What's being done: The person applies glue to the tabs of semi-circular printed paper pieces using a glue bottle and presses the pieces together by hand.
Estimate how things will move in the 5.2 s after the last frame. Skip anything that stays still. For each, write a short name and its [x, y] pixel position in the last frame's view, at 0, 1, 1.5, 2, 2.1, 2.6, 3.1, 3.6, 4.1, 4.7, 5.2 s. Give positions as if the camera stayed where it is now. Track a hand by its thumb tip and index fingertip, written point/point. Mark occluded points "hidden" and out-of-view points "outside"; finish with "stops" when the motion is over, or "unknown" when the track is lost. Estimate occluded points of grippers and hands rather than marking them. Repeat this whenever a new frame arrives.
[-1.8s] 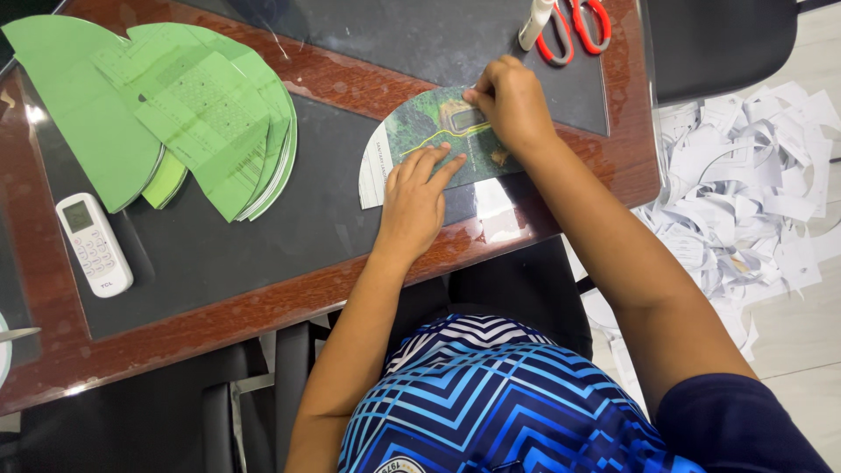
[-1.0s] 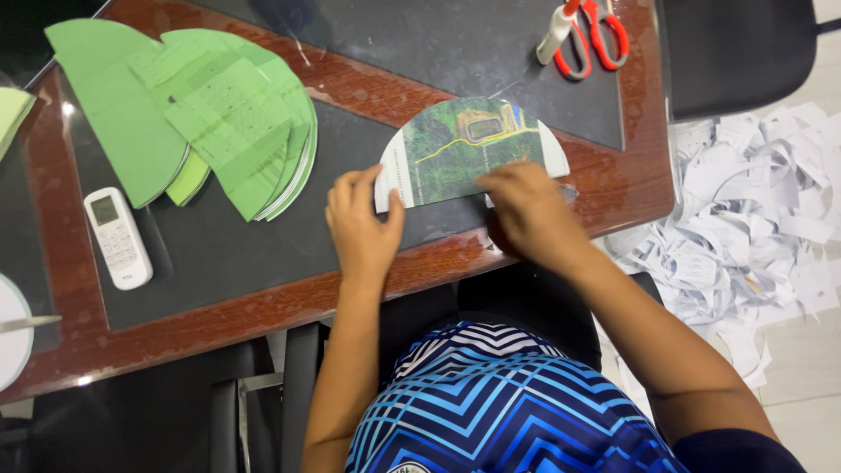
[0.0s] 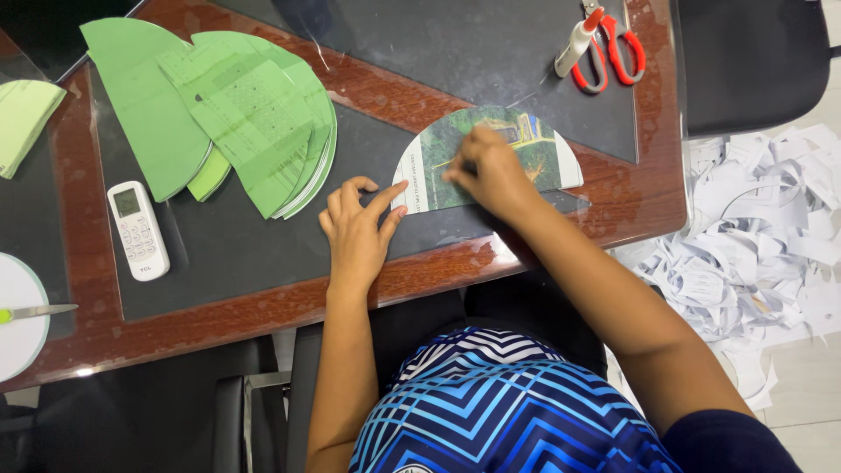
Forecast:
white glue bottle with orange tip: [576, 46] [576, 46] [564, 40] [503, 150] [503, 151] [500, 157] [499, 159] stops
left hand: [405, 213]/[403, 186] [394, 198]/[403, 188] [443, 185]/[427, 146] [449, 200]/[437, 148] stops
right hand: [445, 177]/[454, 164] [544, 87]/[520, 87] [578, 30]/[564, 24] [500, 158]/[507, 141] [503, 156]/[510, 141] [501, 159]/[506, 149] [498, 161]/[505, 151] [497, 162]/[505, 151] [494, 163]/[502, 152] stops

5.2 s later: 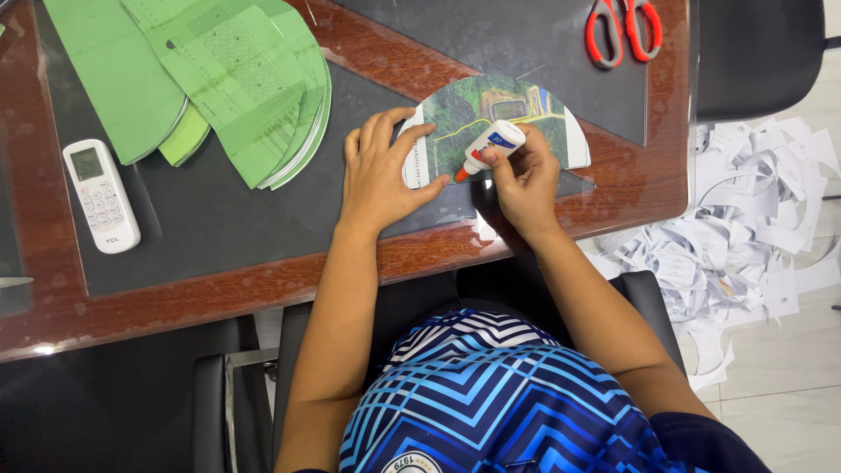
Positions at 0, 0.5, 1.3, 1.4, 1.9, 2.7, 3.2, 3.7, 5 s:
white glue bottle with orange tip: [494, 147] [495, 137] [493, 109] [493, 106] [490, 85] [491, 54] [597, 116] [581, 146] [573, 136]
left hand: [444, 182]/[430, 129] [445, 183]/[431, 131] [447, 185]/[433, 133] [447, 186]/[433, 134] [448, 186]/[442, 144] stops
right hand: [485, 149]/[494, 137] [487, 139]/[496, 128] [485, 110]/[496, 101] [486, 106]/[497, 98] [484, 85]/[495, 76] [485, 52]/[496, 46] [598, 113]/[589, 112] [571, 147]/[582, 137] [562, 135]/[574, 127]

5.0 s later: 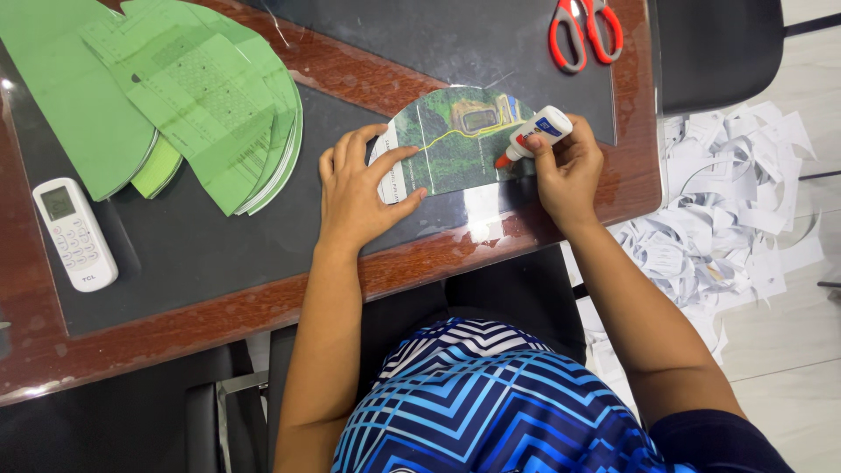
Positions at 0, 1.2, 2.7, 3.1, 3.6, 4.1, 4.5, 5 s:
white glue bottle with orange tip: [537, 134] [528, 69] [538, 28] stops
green semicircular paper with faint print: [205, 114] [205, 114] [205, 114] [205, 114] [205, 114] [205, 114] [205, 114] [182, 83]
left hand: [423, 196]/[413, 156] [426, 198]/[417, 156] [419, 207]/[403, 136] [421, 204]/[405, 139] [423, 203]/[404, 139] [424, 203]/[403, 140] [424, 205]/[403, 140] [162, 95]/[100, 104]
right hand: [531, 133]/[542, 124] [521, 68]/[534, 60] [580, 42]/[544, 44] [532, 184]/[530, 166] [533, 180]/[529, 170] [535, 180]/[531, 172] [536, 184]/[529, 175] [522, 198]/[523, 171]

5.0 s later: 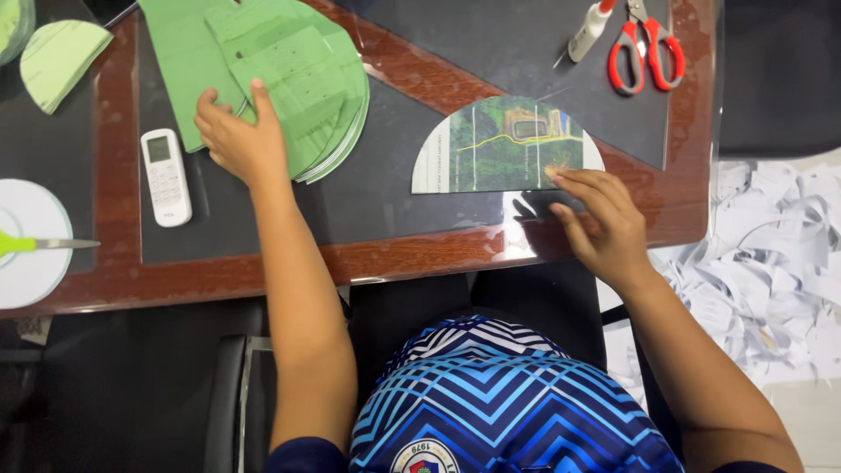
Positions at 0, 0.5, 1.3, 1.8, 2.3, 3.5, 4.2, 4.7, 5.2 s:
green semicircular paper with faint print: [279, 76] [275, 58] [493, 74] [516, 136] [506, 148] stops
left hand: [261, 84]/[214, 85] [239, 72]/[216, 68] [382, 89]/[358, 65] [414, 155]/[418, 158] [418, 161]/[411, 160] [419, 169]/[410, 167] [423, 173]/[440, 141] [445, 187]/[464, 166] [468, 202]/[473, 171]
right hand: [555, 204]/[558, 177] [461, 190]/[457, 153] [584, 148]/[597, 110] [603, 158]/[615, 132] [587, 164]/[597, 143] [579, 169]/[593, 148] [579, 169]/[591, 152] stops

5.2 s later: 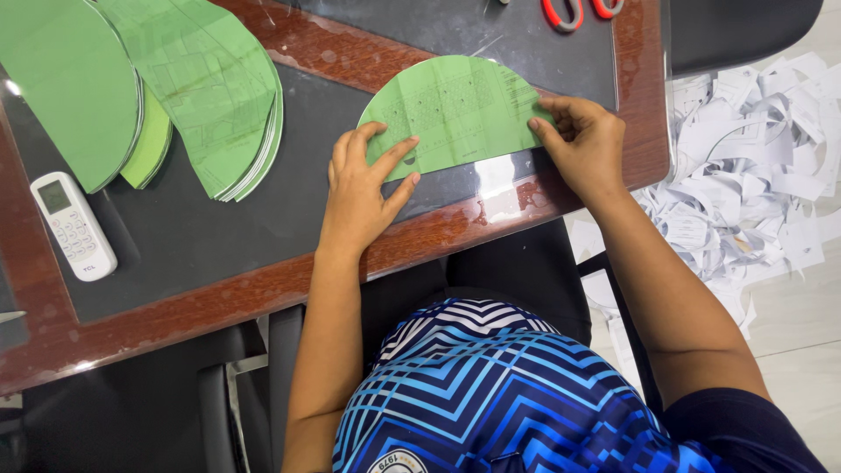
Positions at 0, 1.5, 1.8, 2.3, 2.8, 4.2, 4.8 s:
left hand: [417, 180]/[416, 144] [421, 176]/[407, 128] [426, 180]/[400, 125] [421, 175]/[416, 138] [453, 160]/[444, 141] [472, 155]/[456, 121] [472, 158]/[457, 118]
right hand: [534, 121]/[542, 101] [426, 165]/[433, 152] [416, 134]/[430, 129] [405, 75]/[420, 70] [478, 152]/[497, 144] [489, 133]/[508, 128] [550, 0]/outside

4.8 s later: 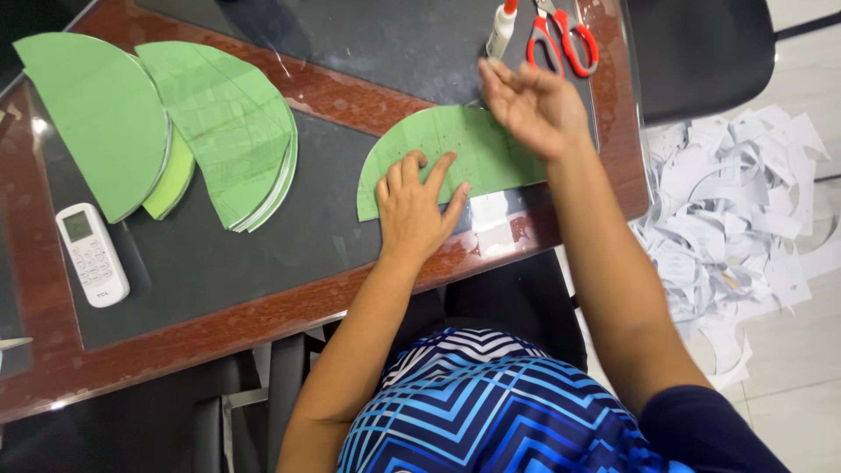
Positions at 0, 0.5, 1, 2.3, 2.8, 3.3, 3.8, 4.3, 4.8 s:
white glue bottle with orange tip: [502, 32] [474, 59] [441, 154] [432, 165] [429, 165] [427, 167] [425, 170] [429, 158] [433, 163]
left hand: [464, 189]/[450, 154] [399, 188]/[388, 190] [419, 207]/[416, 185] [424, 209]/[414, 182] stops
right hand: [527, 58]/[496, 56] [513, 61]/[498, 61] [473, 153]/[476, 137] [459, 168]/[470, 159] [456, 170]/[468, 160] [455, 173]/[467, 162] [454, 175]/[466, 164] [462, 164]/[476, 152] [463, 165]/[472, 157]

